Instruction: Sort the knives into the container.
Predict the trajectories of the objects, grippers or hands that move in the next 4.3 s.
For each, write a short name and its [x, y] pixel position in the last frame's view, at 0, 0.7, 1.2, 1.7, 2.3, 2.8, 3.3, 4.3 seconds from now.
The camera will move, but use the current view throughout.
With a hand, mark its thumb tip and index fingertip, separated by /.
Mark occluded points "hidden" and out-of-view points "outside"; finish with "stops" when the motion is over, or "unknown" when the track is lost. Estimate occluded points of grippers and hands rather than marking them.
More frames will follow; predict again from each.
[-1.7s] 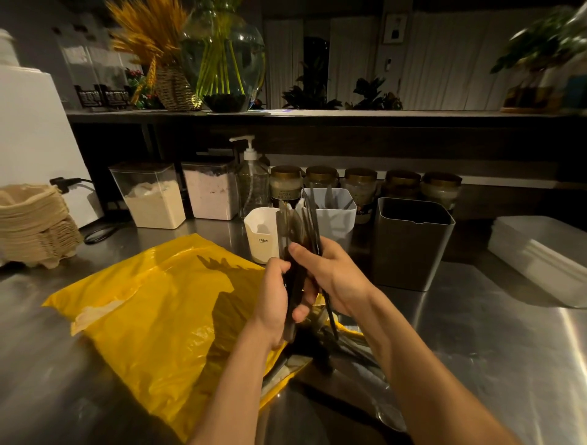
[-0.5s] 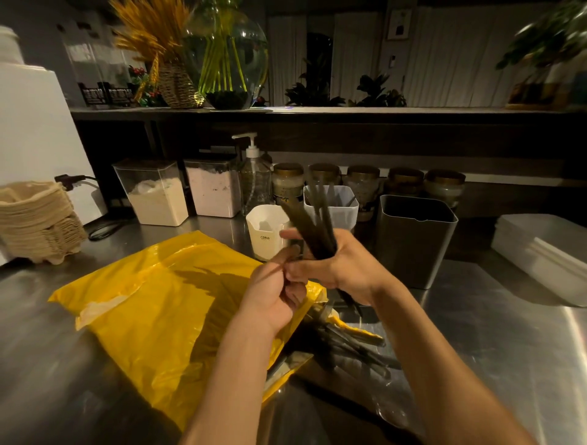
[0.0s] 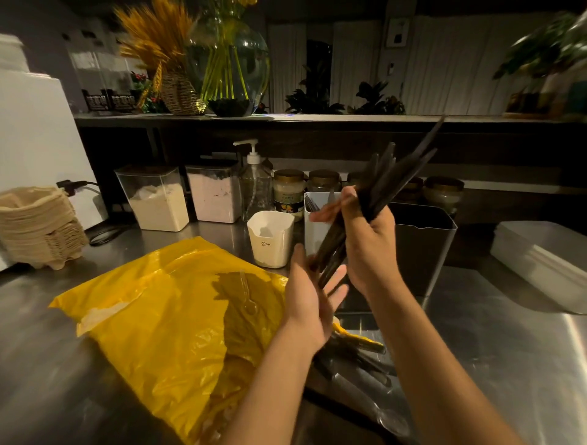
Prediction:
bunch of dark plastic knives: [367, 206] [377, 142] [340, 186] [334, 191] [329, 204] stops
clear plastic spoon: hidden [269, 326] [288, 289] [306, 254] [307, 250] [328, 276] [377, 291] [291, 218]
clear plastic spoon: [376, 406] [376, 406] [376, 406] [376, 406] [376, 406] [382, 406] [387, 406] [296, 213]
left hand: [305, 244]/[331, 250] [274, 300]/[299, 284] [285, 316]/[297, 312] [299, 278]/[308, 283] [301, 276]/[312, 276] [323, 285]/[335, 284] [379, 397]/[378, 389] [289, 272]/[289, 282]
right hand: [343, 194]/[329, 202] [359, 128]/[355, 148] [317, 192]/[325, 192] [315, 172]/[351, 162] [320, 179]/[353, 165] [322, 257]/[315, 261] [373, 300]/[363, 309] [290, 208]/[293, 206]

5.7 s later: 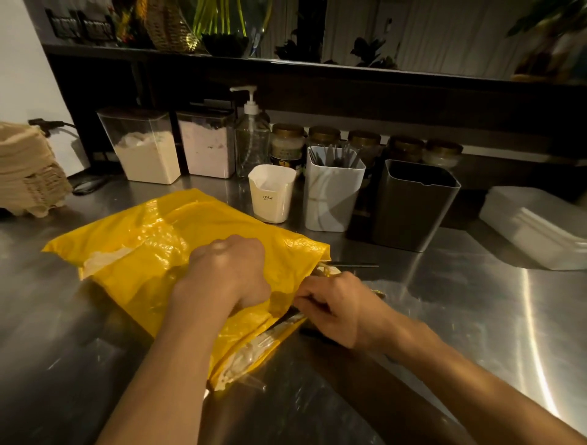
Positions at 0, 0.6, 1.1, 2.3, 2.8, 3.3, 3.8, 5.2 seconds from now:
yellow plastic mailer bag: [179, 261] [173, 257] [168, 253] [173, 250] [174, 250] [175, 252] [170, 259] [170, 259]
bunch of dark plastic knives: hidden hidden hidden [292, 254] [337, 251] [390, 225] [395, 196] [409, 208]
left hand: [263, 286]/[256, 277] [271, 256]/[252, 273] [263, 234]/[245, 263] [270, 240]/[259, 272] [273, 234]/[265, 262] [315, 198]/[291, 196] [439, 166]/[369, 121] [405, 285]/[407, 240]
right hand: [296, 300]/[297, 307] [305, 291]/[302, 293] [242, 289]/[282, 255] [313, 278]/[310, 256] [348, 266]/[352, 257] [388, 246]/[395, 248] [377, 217]/[378, 216] [381, 211]/[379, 211]

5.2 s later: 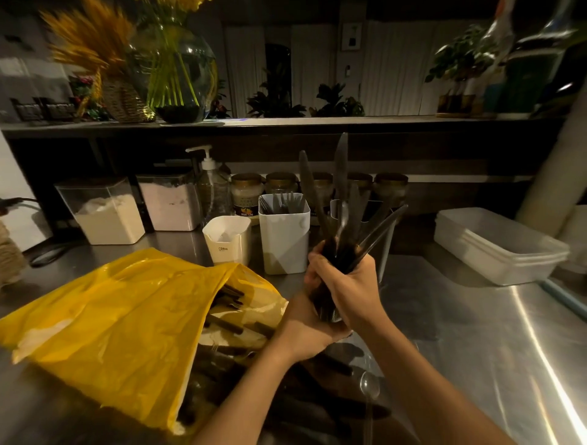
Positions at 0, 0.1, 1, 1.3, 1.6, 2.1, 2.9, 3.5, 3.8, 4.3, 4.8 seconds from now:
bunch of dark plastic knives: [341, 250] [344, 253] [337, 256] [319, 255] [314, 269] [296, 271] [271, 272] [213, 271] [213, 271] [209, 274] [254, 277]
clear plastic spoon: hidden hidden hidden hidden hidden hidden [300, 281] [262, 233] [233, 211] [223, 217] hidden
left hand: [352, 324]/[345, 280] [353, 327]/[352, 280] [340, 293]/[312, 242] [351, 262]/[322, 222] [341, 274]/[330, 264] [329, 273]/[331, 275] [282, 255]/[302, 251] [231, 250]/[239, 244] [226, 258]/[236, 252] [219, 253]/[237, 248] [261, 273]/[274, 282]
right hand: [314, 256]/[312, 256] [318, 258]/[315, 257] [318, 263]/[313, 265] [300, 287]/[294, 268] [298, 305]/[291, 285] [295, 293]/[287, 279] [311, 281]/[287, 269] [281, 246]/[278, 230] [249, 202]/[240, 197] [225, 191]/[224, 202] [261, 256]/[252, 269]

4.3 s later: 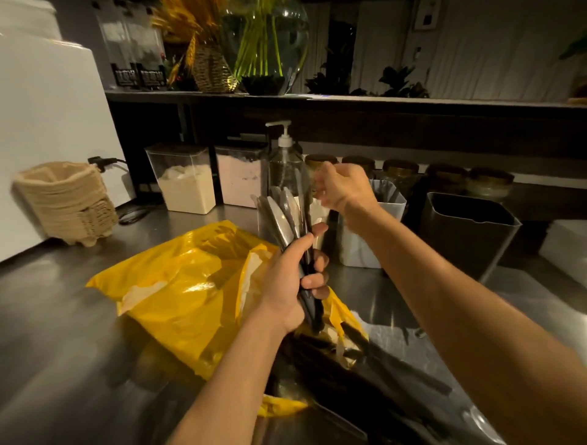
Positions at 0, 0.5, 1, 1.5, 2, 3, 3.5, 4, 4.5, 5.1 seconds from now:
bunch of dark plastic knives: [301, 257] [366, 271] [369, 275] [364, 269] [378, 268] [377, 265] [389, 267] [405, 245] [429, 235] [440, 212]
left hand: [315, 236]/[333, 233] [365, 266]/[380, 277] [361, 270]/[377, 271] [355, 270]/[355, 291] [358, 258]/[377, 265] [356, 259]/[370, 261] [371, 303]/[388, 313] [329, 254]/[360, 257] [364, 249]/[387, 266] [373, 221]/[388, 241]
right hand: [321, 169]/[315, 182] [370, 246]/[357, 259] [372, 248]/[355, 261] [366, 243]/[367, 257] [373, 248]/[369, 264] [370, 257]/[369, 263] [349, 267]/[355, 280] [364, 233]/[359, 235] [372, 232]/[373, 232] [400, 208]/[403, 219]

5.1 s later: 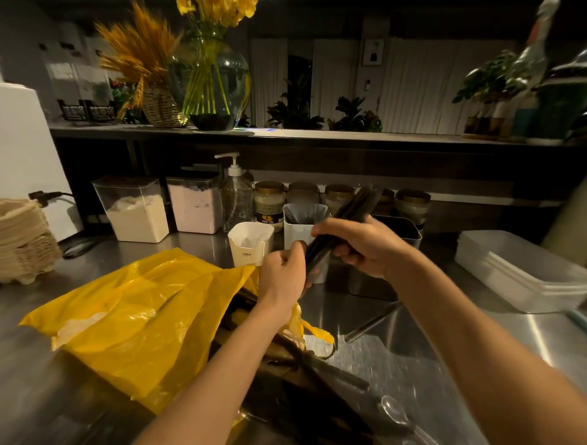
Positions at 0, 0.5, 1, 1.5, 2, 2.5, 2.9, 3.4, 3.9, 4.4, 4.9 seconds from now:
bunch of dark plastic knives: [335, 234] [314, 176] [304, 200] [308, 215] stops
bunch of dark plastic knives: hidden hidden hidden hidden [295, 394] [272, 395] [265, 356] [300, 295] [303, 261] [308, 303] [306, 299]
left hand: [297, 243]/[311, 259] [269, 224]/[277, 234] [274, 233]/[274, 244] [275, 235]/[275, 248] [277, 241]/[277, 252] [279, 335]/[295, 339] [257, 321]/[269, 320] [251, 291]/[246, 285] [325, 252]/[309, 240] [342, 301]/[336, 320] [325, 296]/[344, 316]
right hand: [314, 231]/[318, 240] [299, 172]/[306, 175] [276, 212]/[309, 205] [289, 181]/[305, 145] [297, 195]/[295, 196] outside/[288, 396] [273, 374]/[273, 354] [317, 312]/[320, 311] [299, 300]/[293, 296] [297, 341]/[289, 325] [301, 333]/[293, 322]

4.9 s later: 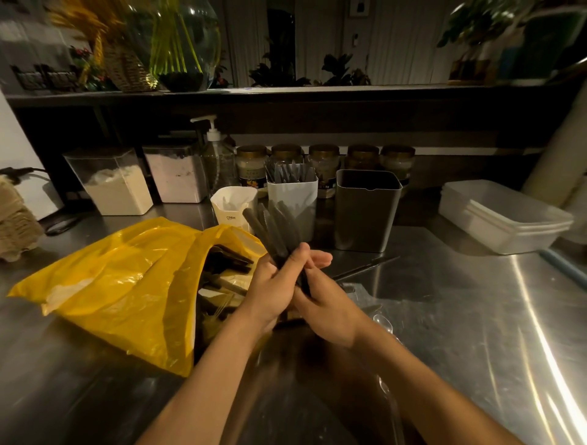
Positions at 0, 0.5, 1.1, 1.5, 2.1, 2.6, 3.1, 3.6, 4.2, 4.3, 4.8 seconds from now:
bunch of dark plastic knives: [289, 252] [281, 263] [310, 263] [310, 258] [279, 261] [233, 243] [234, 244] [288, 251] [294, 247] [294, 247] [298, 249]
clear plastic spoon: hidden hidden [296, 282] [302, 296] [304, 270] [242, 170] hidden hidden hidden hidden hidden
left hand: [304, 245]/[324, 264] [289, 243]/[298, 263] [316, 260]/[321, 266] [319, 269]/[328, 277] [300, 264]/[303, 264] [237, 239]/[250, 238] [236, 239]/[249, 235] [289, 253]/[301, 253] [275, 245]/[305, 258] [275, 247]/[304, 260] [286, 243]/[303, 252]
right hand: [284, 282]/[276, 273] [288, 253]/[296, 244] [322, 247]/[310, 253] [306, 242]/[301, 258] [317, 247]/[311, 262] [254, 155]/[249, 160] [239, 180]/[237, 184] [272, 230]/[269, 251] [280, 227]/[274, 237] [279, 228]/[279, 241] [281, 232]/[280, 236]

